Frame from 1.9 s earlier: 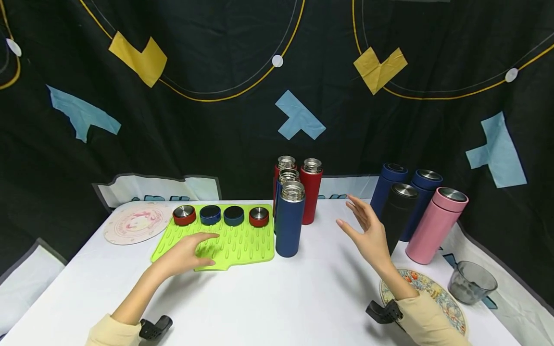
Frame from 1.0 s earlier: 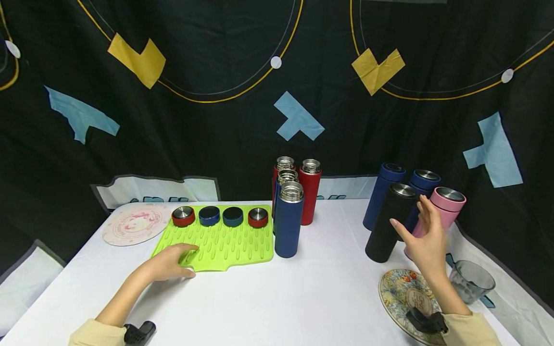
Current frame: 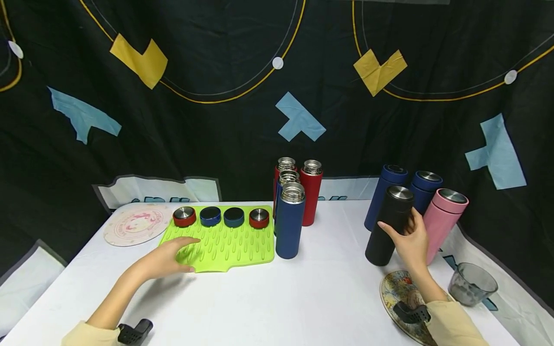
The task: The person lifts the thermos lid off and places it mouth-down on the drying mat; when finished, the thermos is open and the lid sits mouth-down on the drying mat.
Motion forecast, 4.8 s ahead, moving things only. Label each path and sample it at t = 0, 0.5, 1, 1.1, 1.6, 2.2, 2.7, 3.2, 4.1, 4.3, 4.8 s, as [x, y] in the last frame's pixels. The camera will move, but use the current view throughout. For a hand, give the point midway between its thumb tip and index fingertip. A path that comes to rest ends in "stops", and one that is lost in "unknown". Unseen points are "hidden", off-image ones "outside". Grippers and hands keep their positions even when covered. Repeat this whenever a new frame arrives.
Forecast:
black thermos body: [388, 229] [365, 238] [335, 246] [330, 246] [302, 245] [298, 248] [301, 248] [302, 249] [310, 244] [312, 241] [310, 237]
black thermos lid: [399, 197] [374, 200] [333, 207] [324, 208] [285, 211] [265, 227] [264, 228] [264, 227] [269, 235] [267, 233] [265, 225]
left hand: [193, 254] [210, 241] [239, 231] [244, 228] [259, 218] [265, 228] [264, 229] [264, 228] [269, 237] [269, 234] [267, 225]
right hand: [386, 213] [363, 218] [328, 226] [321, 226] [287, 227] [273, 236] [275, 236] [275, 237] [281, 240] [280, 237] [277, 232]

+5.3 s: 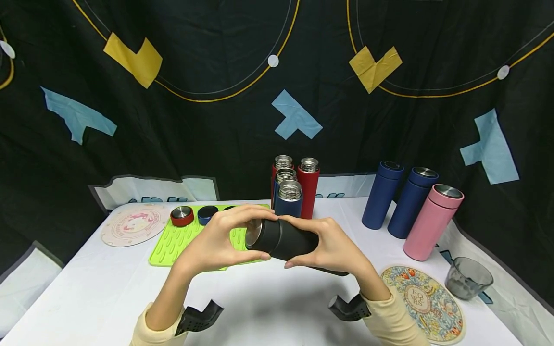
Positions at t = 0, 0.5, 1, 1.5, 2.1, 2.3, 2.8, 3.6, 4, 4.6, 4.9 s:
black thermos body: [306, 246] [308, 236] [309, 246] [312, 237] [310, 244] [312, 239] stops
black thermos lid: [263, 235] [261, 226] [266, 236] [266, 226] [269, 237] [268, 232] [267, 229] [266, 223] [266, 232] stops
left hand: [266, 237] [264, 224] [266, 237] [265, 226] [266, 238] [266, 231] [265, 229] [262, 222] [262, 232] [262, 224] [262, 229]
right hand: [275, 241] [275, 235] [279, 240] [280, 236] [282, 241] [282, 238] [282, 236] [281, 230] [281, 237] stops

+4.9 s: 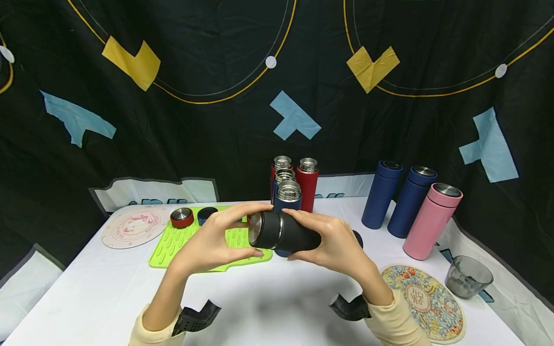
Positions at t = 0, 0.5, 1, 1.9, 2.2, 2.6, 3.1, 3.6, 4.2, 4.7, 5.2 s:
black thermos body: [313, 237] [312, 239] [309, 245] [310, 232] [311, 227] [321, 214] [319, 206] [318, 204] [315, 206] [309, 205] [307, 204]
black thermos lid: [264, 230] [264, 231] [264, 234] [254, 216] [241, 219] [212, 224] [188, 228] [170, 236] [171, 240] stops
left hand: [260, 230] [262, 231] [261, 237] [249, 215] [236, 217] [209, 225] [185, 227] [169, 235] [170, 238] [170, 238] [167, 234]
right hand: [280, 235] [279, 238] [280, 239] [285, 227] [290, 218] [307, 201] [310, 192] [310, 190] [313, 191] [307, 189] [305, 189]

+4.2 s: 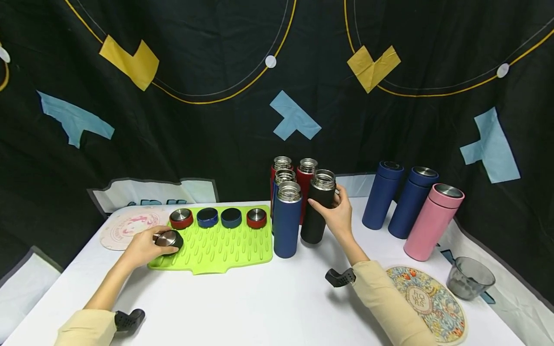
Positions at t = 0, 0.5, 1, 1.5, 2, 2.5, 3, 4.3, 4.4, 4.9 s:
blue thermos body: [381, 199] [381, 199] [381, 199] [381, 199] [381, 199] [381, 199] [382, 198] [340, 226] [335, 231] [307, 242]
blue thermos lid: [390, 169] [390, 169] [390, 169] [390, 169] [390, 169] [390, 169] [391, 170] [345, 187] [339, 190] [296, 210]
left hand: [169, 239] [169, 239] [166, 236] [194, 245] [199, 255] [198, 258] [198, 255] [232, 241] [236, 237] [257, 225]
right hand: [313, 192] [307, 190] [305, 190] [311, 192] [355, 189] [381, 185] [378, 188] [339, 212] [335, 215] [300, 231]

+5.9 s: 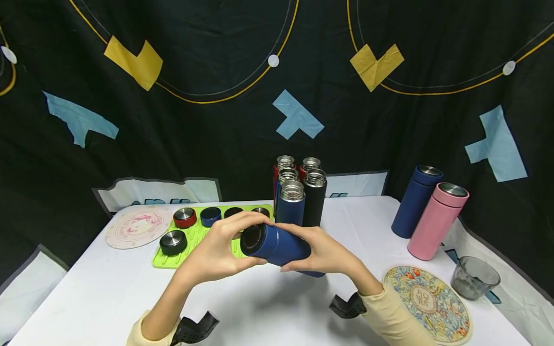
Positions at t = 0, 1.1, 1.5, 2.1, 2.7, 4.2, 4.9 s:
blue thermos body: [294, 251] [305, 250] [309, 246] [309, 252] [312, 241] [310, 250] [312, 241]
right hand: [272, 246] [279, 248] [280, 246] [283, 251] [283, 241] [283, 248] [283, 241]

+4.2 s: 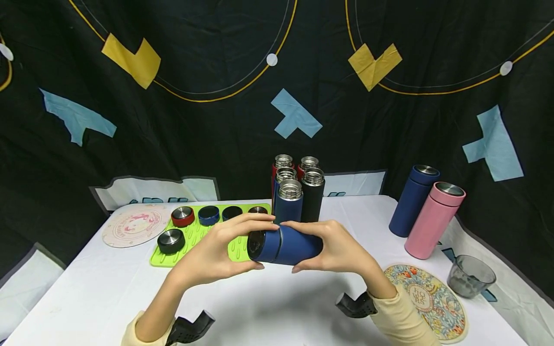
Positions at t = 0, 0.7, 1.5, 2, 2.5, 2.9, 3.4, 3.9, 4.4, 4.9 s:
blue thermos body: [306, 248] [309, 240] [309, 240] [307, 246] [307, 238] [301, 232] [313, 220] [318, 217] stops
blue thermos lid: [264, 243] [262, 234] [262, 234] [261, 238] [258, 230] [248, 222] [221, 225] [206, 231] [200, 234] [202, 235]
left hand: [263, 246] [260, 232] [261, 234] [259, 241] [256, 231] [246, 223] [219, 224] [207, 231] [201, 231] [202, 232]
right hand: [280, 246] [280, 240] [280, 239] [279, 243] [281, 238] [287, 230] [298, 216] [305, 211] [311, 209] [314, 208]

